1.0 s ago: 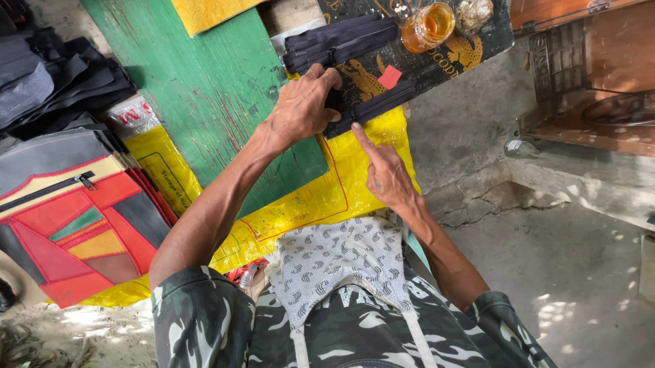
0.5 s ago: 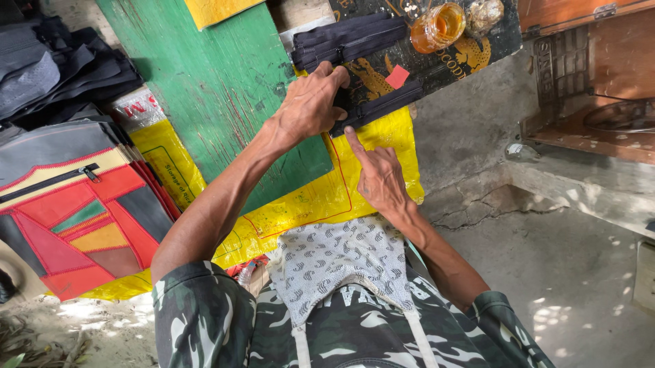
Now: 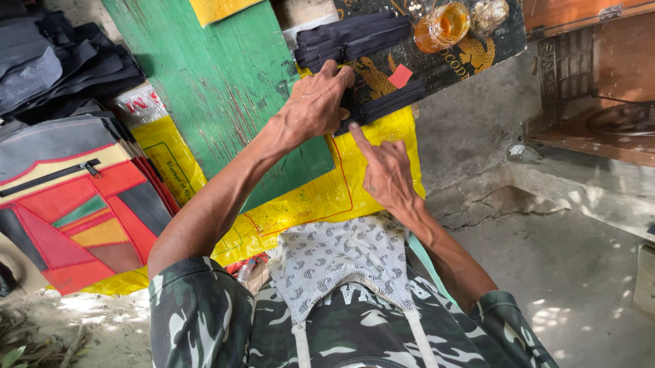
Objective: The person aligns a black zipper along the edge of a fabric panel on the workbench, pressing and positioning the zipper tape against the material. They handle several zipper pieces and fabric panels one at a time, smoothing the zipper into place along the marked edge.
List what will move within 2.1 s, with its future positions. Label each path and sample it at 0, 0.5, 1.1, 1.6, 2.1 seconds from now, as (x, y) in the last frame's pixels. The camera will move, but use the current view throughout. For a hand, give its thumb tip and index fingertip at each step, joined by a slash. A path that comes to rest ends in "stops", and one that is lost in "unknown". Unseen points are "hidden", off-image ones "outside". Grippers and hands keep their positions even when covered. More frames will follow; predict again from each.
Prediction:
right hand: (372, 162)/(355, 126) (491, 69)/(473, 53) (496, 62)/(475, 65) (435, 114)/(423, 89) (438, 121)/(426, 89)

